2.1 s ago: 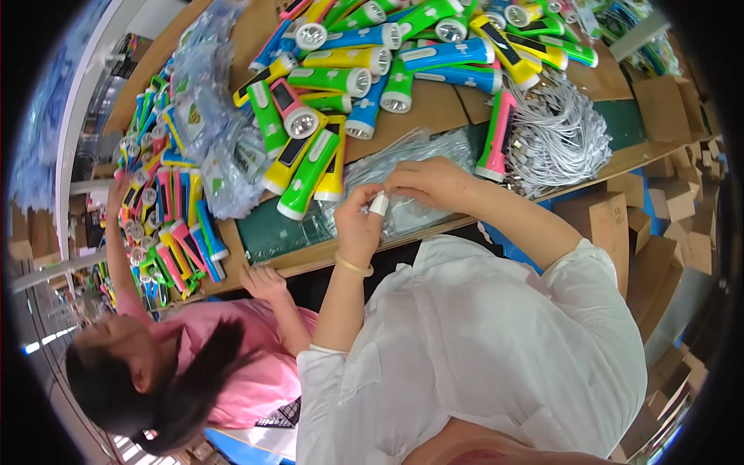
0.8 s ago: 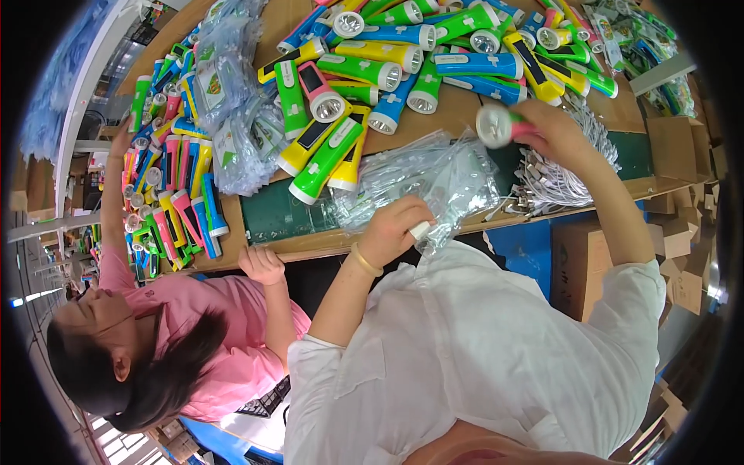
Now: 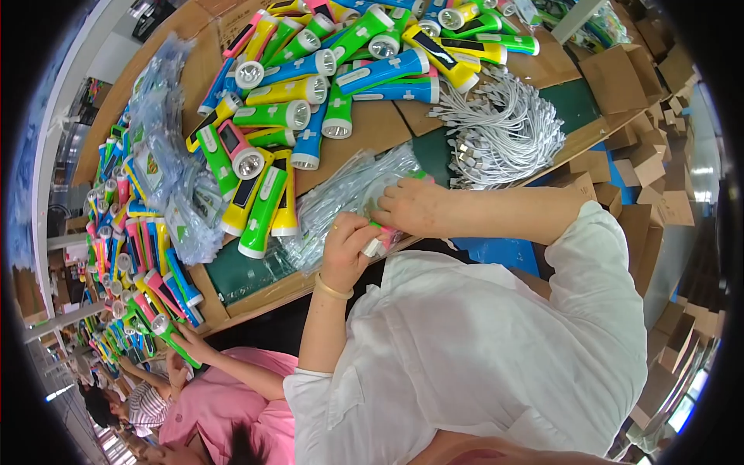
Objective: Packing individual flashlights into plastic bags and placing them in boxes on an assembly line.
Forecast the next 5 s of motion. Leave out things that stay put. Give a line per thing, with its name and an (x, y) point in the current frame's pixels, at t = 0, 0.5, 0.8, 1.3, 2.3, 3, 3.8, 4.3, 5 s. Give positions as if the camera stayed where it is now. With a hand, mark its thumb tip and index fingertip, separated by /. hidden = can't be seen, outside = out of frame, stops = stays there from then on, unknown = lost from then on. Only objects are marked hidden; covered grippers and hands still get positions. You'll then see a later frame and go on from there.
pink and green flashlight: (389, 226) (394, 207) (393, 208) (392, 208) (370, 231) (372, 235) (397, 182) hidden hidden
clear plastic bag: (393, 221) (393, 201) (393, 202) (400, 199) (391, 214) (388, 208) (392, 173) outside outside
white USB cable: hidden (494, 122) (492, 84) (405, 171) (353, 204) (365, 227) hidden hidden hidden
left hand: (379, 239)/(376, 232) (369, 232)/(359, 227) (369, 232)/(360, 227) (366, 228)/(357, 223) (348, 237)/(346, 228) (356, 233)/(354, 226) (317, 225)/(317, 219) (339, 221)/(335, 215) (347, 230)/(346, 224)
right hand: (397, 224)/(383, 219) (504, 119)/(504, 117) (502, 68)/(499, 68) (418, 163)/(438, 163) (367, 226)/(357, 212) (379, 233)/(366, 213) (420, 142)/(423, 143) (543, 3)/outside (519, 219)/(518, 217)

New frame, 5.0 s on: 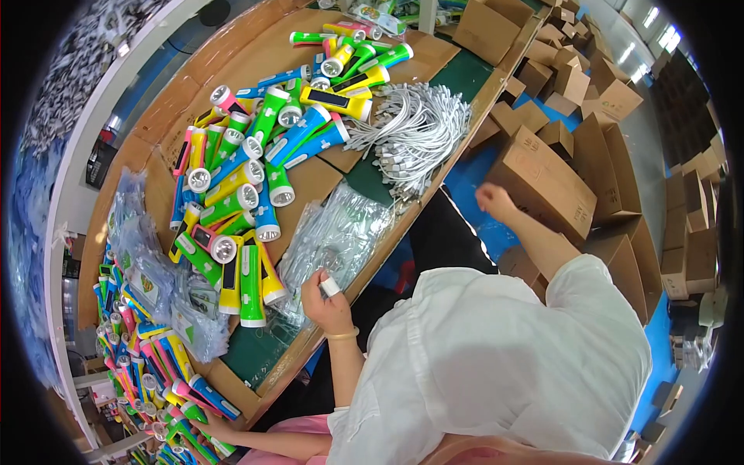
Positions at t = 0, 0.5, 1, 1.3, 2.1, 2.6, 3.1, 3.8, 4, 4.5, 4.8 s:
clear plastic bag: (378, 16) (378, 16) (378, 16) (378, 16) (378, 16) (378, 16) (372, 16) (377, 8) (386, 10) stops
small open cardboard box: (493, 28) (493, 28) (493, 28) (493, 28) (493, 28) (504, 11) outside stops
left hand: (323, 275)/(321, 271) (319, 291)/(319, 292) (335, 311)/(330, 307) (327, 291)/(325, 293) (279, 247)/(275, 244) (308, 182)/(304, 181) (336, 167)/(332, 166) (326, 213)/(323, 212) (329, 218)/(325, 218) (351, 158)/(348, 157) (367, 157)/(363, 152)
right hand: (477, 197)/(476, 196) (478, 312)/(477, 313) (491, 293)/(489, 295) (483, 250)/(482, 250) (484, 127)/(478, 136) (477, 38)/(476, 22) (385, 34)/(370, 15) (394, 10)/(387, 2) (395, 11)/(396, 1) (440, 6)/outside (402, 12)/outside

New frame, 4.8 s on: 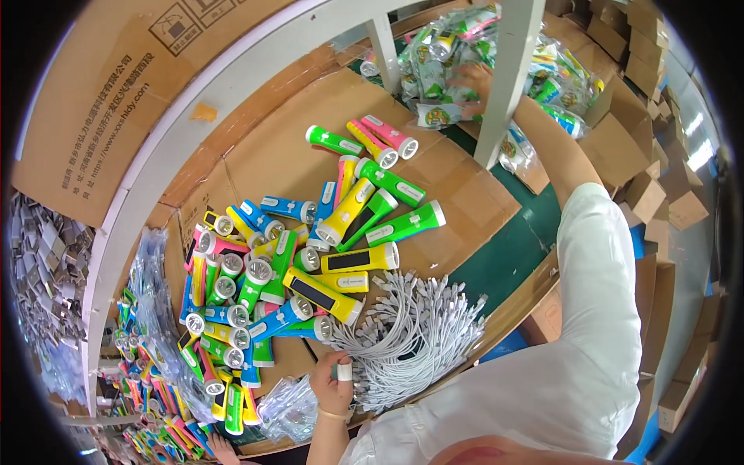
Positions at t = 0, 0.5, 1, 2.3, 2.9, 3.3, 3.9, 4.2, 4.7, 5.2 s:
clear plastic bag: (448, 114) (448, 108) (516, 75) hidden hidden hidden hidden hidden hidden hidden
heap of bagged flashlights: (494, 67) (491, 68) (506, 42) (499, 62) stops
heap of colourful flashlights: (285, 267) (285, 267) (285, 267) (285, 267) (270, 277) (269, 281) (298, 259) (313, 253) (332, 244) (313, 275)
green and yellow flashlight: (235, 409) (235, 409) (235, 409) (235, 409) (235, 409) (235, 409) (262, 391) (279, 386) (301, 382) (296, 393)
blue and yellow flashlight: hidden hidden hidden hidden hidden hidden (278, 362) (287, 363) (299, 365) (284, 370)
left hand: (345, 360)/(343, 354) (350, 350)/(349, 345) (351, 344)/(348, 339) (207, 387)/(197, 385) (215, 362)/(193, 359) (221, 362)/(197, 351) (236, 345)/(214, 327) (246, 335)/(226, 315) (260, 311)/(242, 288) (243, 314)/(229, 299)
right hand: (467, 113)/(450, 82) (471, 116)/(458, 92) (525, 61)/(513, 56) (298, 289)/(282, 277) (183, 278)/(192, 259) (193, 298)/(199, 279) (226, 273)/(235, 261) (248, 265)/(258, 254) (275, 253)/(266, 245) (360, 295)/(338, 281)

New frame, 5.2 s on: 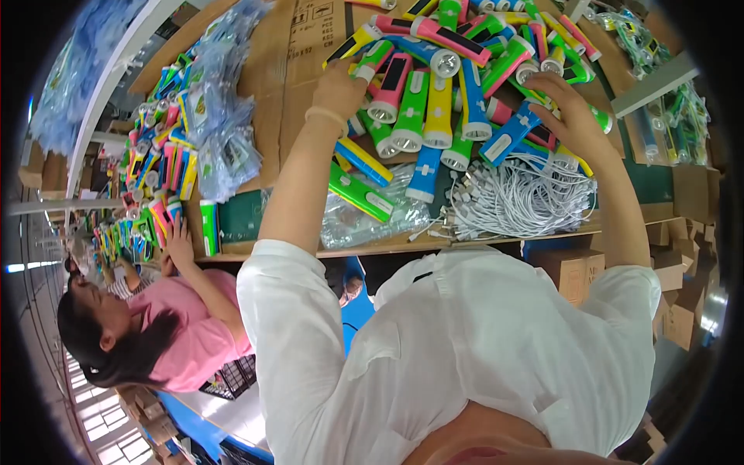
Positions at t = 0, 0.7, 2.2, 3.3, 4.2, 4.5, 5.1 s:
heap of colourful flashlights: (465, 81) (469, 81) (476, 75) (468, 82) (446, 91) stops
green and yellow flashlight: (359, 193) (372, 222) hidden hidden hidden hidden hidden
blue and yellow flashlight: (363, 160) (348, 147) (479, 104) stops
yellow and pink flashlight: hidden hidden hidden (562, 37) (458, 45) (463, 66) (463, 66)
left hand: (365, 76)/(351, 60) (334, 207)/(311, 191) (352, 215)/(328, 194) (369, 216)/(363, 204) (374, 209)/(370, 204) (377, 215)/(373, 209) (364, 228)/(363, 220)
right hand: (537, 107)/(528, 84) (366, 218)/(362, 184) (526, 97)/(527, 75) (566, 56)/(578, 36) (486, 73)/(478, 20) (426, 160)/(408, 133) (383, 220)/(376, 216)

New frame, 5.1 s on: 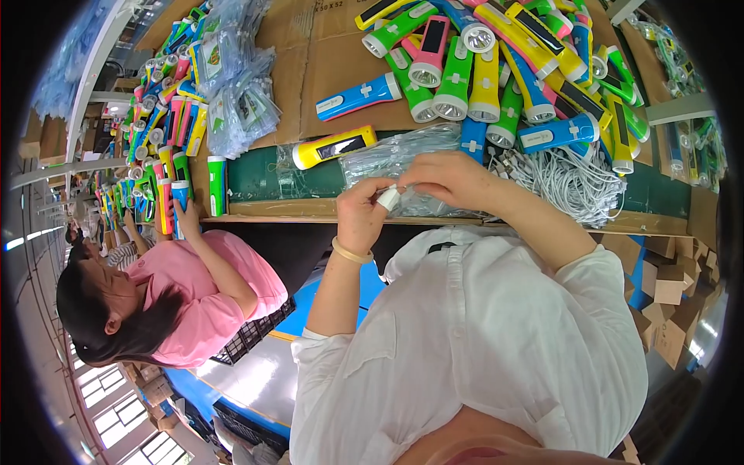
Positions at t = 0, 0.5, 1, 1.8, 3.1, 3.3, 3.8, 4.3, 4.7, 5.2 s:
blue and green flashlight: (558, 134) (558, 134) (555, 140) (463, 193) (405, 182) (404, 160) (428, 109) (388, 162) (395, 177) (401, 182)
clear plastic bag: (407, 180) (414, 192) (409, 181) (400, 180) (394, 222) (387, 224) (373, 227) (365, 227) (390, 212) (383, 203)
left hand: (392, 194)/(392, 185) (393, 202)/(398, 196) (407, 229)/(420, 220) (399, 241)/(407, 234) (410, 222)/(407, 210) (400, 222)/(395, 212) (381, 211)/(367, 202) (370, 206)/(355, 201) (386, 200)/(375, 190) (379, 201)/(372, 190)
right hand: (416, 187)/(408, 182) (432, 192)/(423, 185) (582, 157)/(571, 123) (468, 164)/(470, 166) (415, 205)/(383, 160) (412, 173)/(388, 127) (431, 109)/(429, 60) (394, 179)/(381, 138) (417, 185)/(403, 157) (394, 200)/(389, 189)

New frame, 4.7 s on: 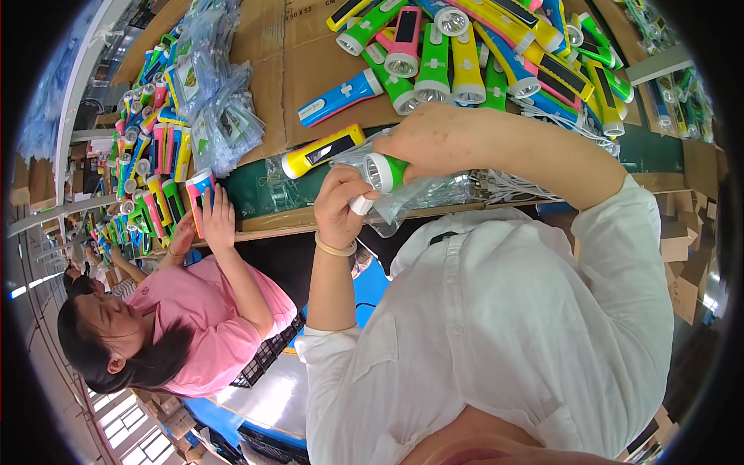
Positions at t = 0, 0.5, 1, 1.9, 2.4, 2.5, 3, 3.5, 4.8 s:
blue and green flashlight: (389, 172) (395, 177) (400, 181) (403, 182) (373, 195) (373, 197) (387, 191) (384, 183) (413, 166)
clear plastic bag: (389, 209) (385, 200) (406, 181) (407, 179) (394, 194) (394, 196) (393, 189) (390, 182) (418, 170)
white USB cable: hidden hidden (561, 134) (415, 137) (359, 174) (353, 179) (371, 180) (384, 162) (415, 154)
left hand: (384, 196)/(371, 187) (377, 199)/(368, 189) (358, 191)/(353, 189) (358, 194)/(352, 186) (347, 194)/(344, 186) (347, 194)/(344, 186) (347, 196)/(341, 191) (321, 190)/(320, 190) (372, 176)/(376, 164)
right hand: (413, 177)/(394, 151) (392, 197)/(385, 186) (576, 142)/(577, 140) (437, 145)/(456, 149) (366, 179)/(365, 166) (359, 188)/(353, 174) (403, 176)/(408, 167) (417, 161)/(419, 154) (457, 147)/(451, 137)

